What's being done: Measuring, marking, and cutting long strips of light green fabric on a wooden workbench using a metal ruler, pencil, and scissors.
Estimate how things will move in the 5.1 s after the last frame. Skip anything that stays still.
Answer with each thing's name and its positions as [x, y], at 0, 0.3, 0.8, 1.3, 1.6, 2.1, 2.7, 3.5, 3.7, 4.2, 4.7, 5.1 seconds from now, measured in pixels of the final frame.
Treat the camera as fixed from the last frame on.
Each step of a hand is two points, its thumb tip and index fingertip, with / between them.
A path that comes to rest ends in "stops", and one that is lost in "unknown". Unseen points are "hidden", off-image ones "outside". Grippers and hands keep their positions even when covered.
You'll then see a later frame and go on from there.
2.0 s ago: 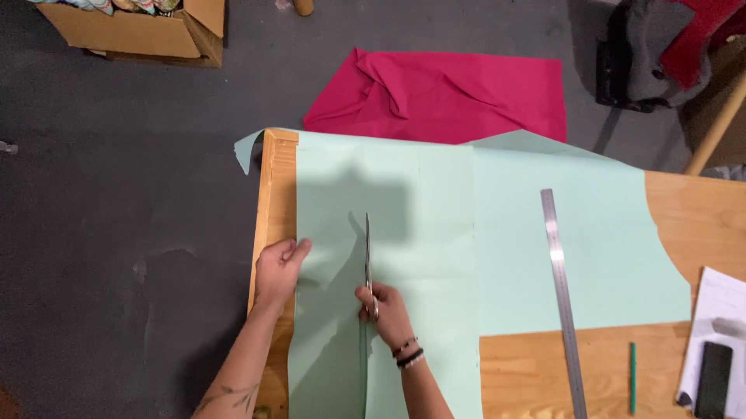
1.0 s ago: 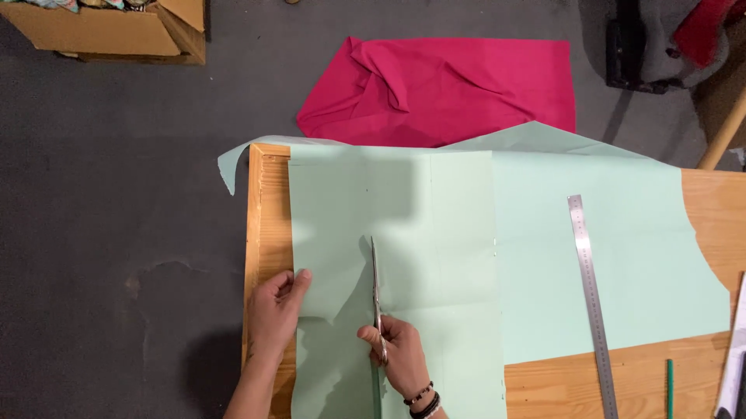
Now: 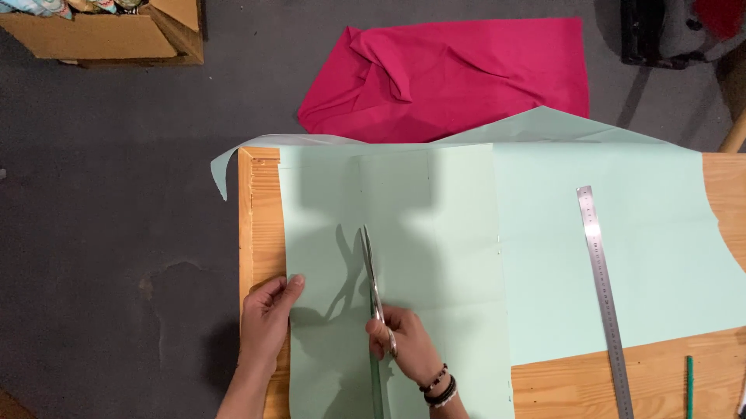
metal scissors: [375, 293] [390, 322] [373, 276] [372, 277] [371, 277] [370, 277] [370, 270] [369, 244] [369, 244] [367, 234] [364, 226] [364, 226]
left hand: [301, 278]/[296, 303] [297, 279]/[301, 286] [297, 287]/[292, 313] [298, 286]/[285, 318] [298, 287]/[285, 317] [299, 287]/[284, 318] [294, 288]/[289, 315] [298, 290]/[282, 322] stops
right hand: [364, 319]/[379, 346] [380, 350]/[401, 379] [359, 297]/[374, 328] [354, 301]/[379, 327] [351, 302]/[379, 328] [348, 301]/[379, 329] [358, 293]/[375, 320] [353, 266]/[381, 293] [352, 267]/[382, 292] [351, 253]/[376, 282] [348, 247]/[380, 275] [345, 250]/[380, 277]

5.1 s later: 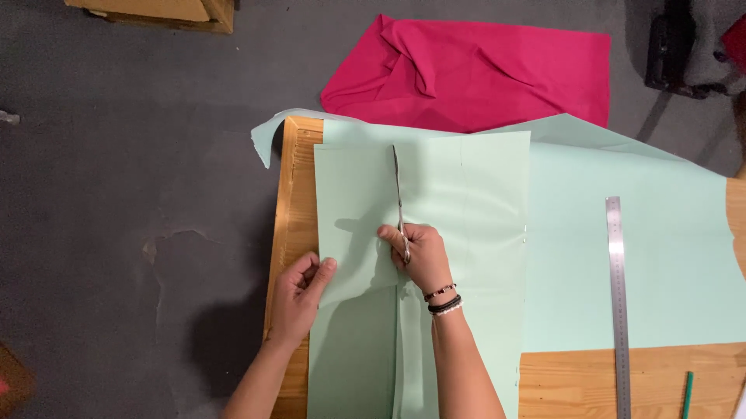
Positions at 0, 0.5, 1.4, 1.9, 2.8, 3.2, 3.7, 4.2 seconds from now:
metal scissors: [400, 207] [513, 334] outside outside outside outside outside outside
light green fabric sheet with lengthwise cuts: [416, 287] [421, 314] [409, 318] [415, 328] [414, 322] [415, 324] [414, 316] [414, 313]
left hand: [333, 261]/[315, 289] [389, 356]/[384, 333] outside/[374, 407] outside outside outside outside outside
right hand: [377, 228]/[410, 259] [485, 356]/[477, 390] outside outside outside outside outside outside

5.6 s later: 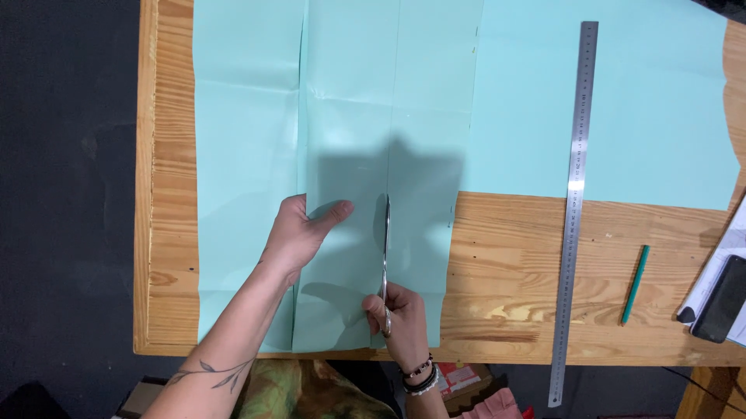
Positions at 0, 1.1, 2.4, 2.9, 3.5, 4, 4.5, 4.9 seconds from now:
metal scissors: [385, 268] [389, 238] [387, 236] [391, 212] [392, 209] [388, 214] [389, 214] [394, 183]
light green fabric sheet with lengthwise cuts: [333, 128] [334, 132] [334, 130] [335, 130] [335, 104] [336, 98] stops
left hand: [352, 202]/[308, 222] [353, 203]/[332, 223] [353, 202]/[333, 221] [352, 209]/[351, 217] [356, 193]/[325, 207] [336, 98]/[291, 117] [337, 97]/[295, 118] [349, 115]/[348, 104]
right hand: [360, 293]/[376, 322] [368, 267]/[381, 289] [360, 262]/[370, 283] [365, 230]/[374, 261] [367, 233]/[379, 257] [361, 238]/[378, 263] [363, 236]/[372, 262] [378, 210]/[398, 235]

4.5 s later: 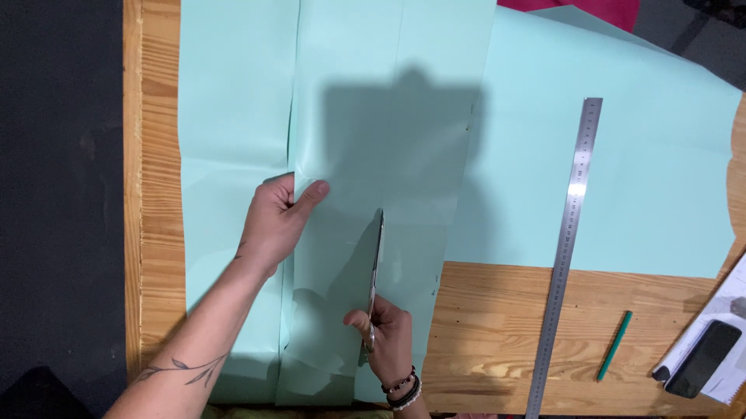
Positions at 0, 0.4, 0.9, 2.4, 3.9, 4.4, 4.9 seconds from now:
metal scissors: [374, 283] [379, 259] [378, 260] [382, 228] [390, 177] [390, 165] [392, 141]
left hand: [324, 181]/[280, 207] [334, 205]/[334, 189] [333, 205]/[333, 185] [334, 203]/[335, 191] [347, 198]/[340, 195] [348, 195]/[341, 192] [338, 205]/[340, 194]
right hand: [346, 309]/[355, 329] [360, 296]/[381, 308] [352, 289]/[375, 311] [353, 258]/[367, 278] [363, 200]/[376, 231] [361, 185]/[375, 220] [363, 164]/[400, 197]

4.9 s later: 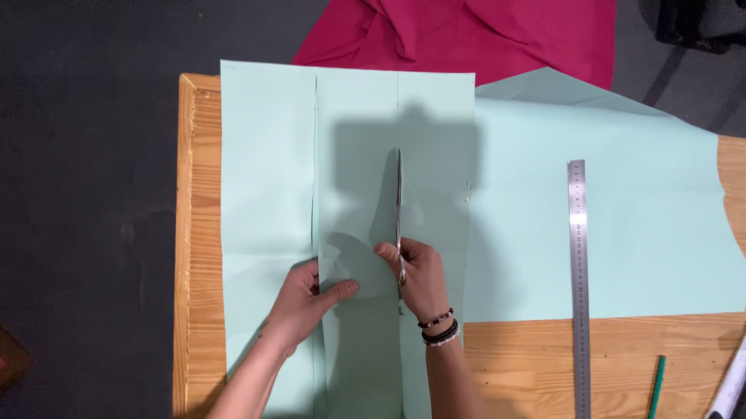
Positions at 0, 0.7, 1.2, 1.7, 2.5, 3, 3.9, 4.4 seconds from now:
metal scissors: [399, 220] [399, 208] [401, 194] [402, 181] [402, 157] [402, 144] [402, 128] [479, 284]
light green fabric sheet with lengthwise cuts: [345, 256] [346, 255] [345, 256] [345, 255] [345, 254] [344, 254] [345, 253] [345, 276]
right hand: [375, 243]/[411, 268] [374, 231]/[412, 256] [375, 216]/[417, 240] [377, 204]/[418, 228] [376, 179]/[421, 205] [378, 166]/[422, 192] [374, 150]/[416, 184] [440, 299]/[437, 335]

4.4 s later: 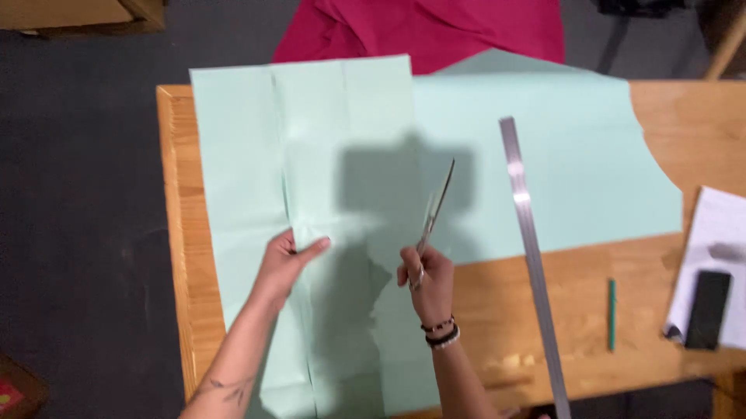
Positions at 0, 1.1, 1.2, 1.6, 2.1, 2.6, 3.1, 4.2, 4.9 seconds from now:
metal scissors: [431, 226] [482, 314] [482, 312] [442, 251] [442, 252] [481, 288] [419, 279] [432, 300] [429, 337]
light green fabric sheet with lengthwise cuts: [321, 239] [302, 264] [302, 265] [299, 264] [299, 264] [299, 264] [299, 264] [294, 350] [310, 360]
left hand: [328, 242]/[320, 237] [398, 370]/[387, 331] [397, 375]/[388, 335] [402, 398]/[386, 345] [407, 416]/[385, 344] [409, 416]/[386, 347] [400, 411]/[375, 356] outside outside
right hand: [400, 243]/[403, 275] [455, 340]/[466, 341] [449, 337]/[465, 329] [422, 283]/[439, 279] [429, 289]/[438, 282] [475, 325]/[482, 318] [403, 310]/[436, 307] [414, 322]/[439, 322] [415, 359]/[438, 361]

